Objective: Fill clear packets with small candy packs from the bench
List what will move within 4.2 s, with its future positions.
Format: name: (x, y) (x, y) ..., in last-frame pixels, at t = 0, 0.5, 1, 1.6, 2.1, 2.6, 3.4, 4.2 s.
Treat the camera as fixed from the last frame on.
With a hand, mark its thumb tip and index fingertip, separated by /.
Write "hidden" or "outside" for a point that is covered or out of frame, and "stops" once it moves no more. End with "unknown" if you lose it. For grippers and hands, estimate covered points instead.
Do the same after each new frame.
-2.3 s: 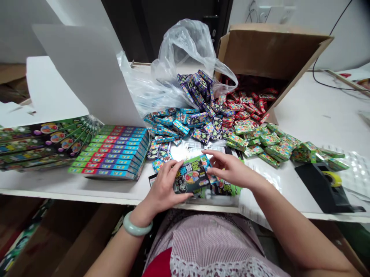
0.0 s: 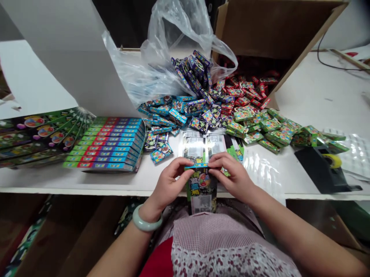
clear candy packet with black and green print: (201, 189) (203, 181) (205, 184) (207, 187) (205, 187) (173, 191) (95, 124) (96, 136)
small clear sealing sticker: hidden hidden (272, 162) (204, 159) (203, 160) hidden hidden hidden
left hand: (191, 171)/(194, 167) (191, 161)/(191, 159) unknown
right hand: (213, 170)/(210, 168) (253, 152)/(249, 148) (276, 161)/(275, 161) (206, 158)/(208, 160) (203, 160)/(205, 158) (187, 147)/(181, 156) (107, 125)/(95, 112) (110, 136)/(96, 130)

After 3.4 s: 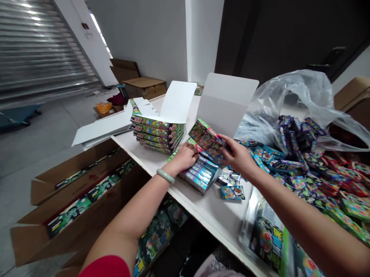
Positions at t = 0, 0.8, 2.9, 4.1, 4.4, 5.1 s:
clear candy packet with black and green print: (209, 142) (199, 148) (209, 145) hidden hidden hidden
green display box of candy packets: (197, 167) (197, 167) (199, 163) (202, 175) (201, 170) (202, 167)
left hand: (199, 155)/(198, 155) (184, 145)/(185, 143) (185, 154)/(185, 154) (176, 157)/(179, 143) (176, 171)/(179, 159) (180, 190)/(180, 178)
right hand: (222, 149)/(217, 136) (211, 154)/(203, 145) (217, 163)/(219, 150) (221, 158)/(223, 147) (223, 185)/(221, 161) (225, 190)/(219, 179)

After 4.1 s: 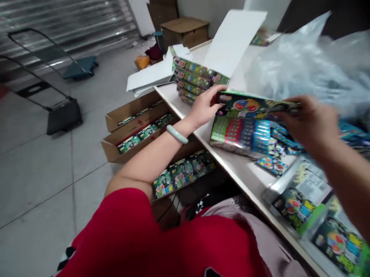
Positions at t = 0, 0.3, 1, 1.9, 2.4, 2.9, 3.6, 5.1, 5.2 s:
green display box of candy packets: (243, 132) (247, 126) (243, 127) stops
left hand: (219, 108)/(227, 92) (217, 122)/(223, 110) (214, 142)/(218, 131) (211, 143)/(208, 146) (213, 144)/(208, 146) (213, 145)/(208, 145) stops
right hand: (272, 118)/(279, 107) (268, 145)/(271, 122) (259, 155)/(257, 143) (262, 159)/(260, 144) (255, 158)/(260, 144) (253, 156)/(260, 144) (244, 151)/(260, 141) (262, 155)/(262, 142) (261, 154)/(262, 142)

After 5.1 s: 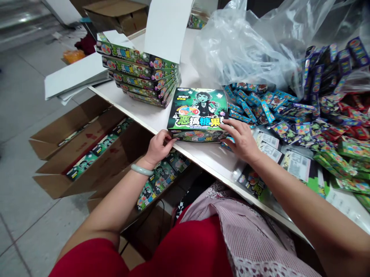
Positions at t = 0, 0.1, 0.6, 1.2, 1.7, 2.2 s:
left hand: (175, 140)/(170, 140) (175, 140)/(170, 140) (175, 139)/(170, 141) (175, 139)/(170, 143) (177, 140)/(172, 144) (181, 136)/(187, 126)
right hand: (224, 138)/(219, 125) (223, 137)/(220, 125) (221, 137)/(219, 126) (216, 136)/(209, 125) (217, 136)/(210, 128) (214, 137)/(207, 130)

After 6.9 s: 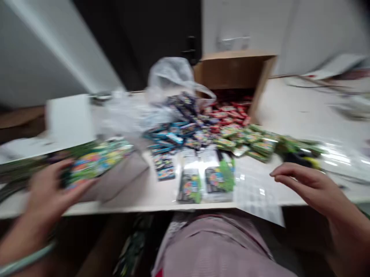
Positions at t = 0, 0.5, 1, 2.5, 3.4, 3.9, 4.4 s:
green display box of candy packets: hidden (91, 177) (96, 178) (79, 234) outside outside outside
piece of clear tape: (271, 175) (81, 172) (97, 177) hidden hidden hidden hidden
right hand: (273, 179)/(270, 178) (80, 183)/(81, 163) (97, 182)/(98, 173) (102, 240)/(89, 215) (114, 234)/(107, 228) (118, 233)/(107, 228) (116, 233)/(102, 232)

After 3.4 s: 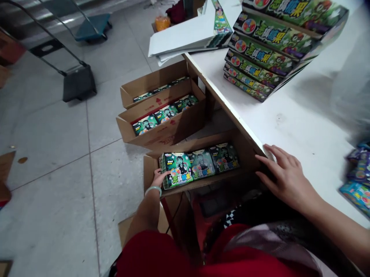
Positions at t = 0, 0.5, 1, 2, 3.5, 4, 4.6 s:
left hand: (167, 167)/(165, 166) (178, 166)/(174, 164) (195, 166)/(194, 164) unknown
right hand: (261, 171)/(257, 157) (261, 173)/(257, 157) (260, 171)/(252, 156) (269, 183)/(258, 167) outside unknown

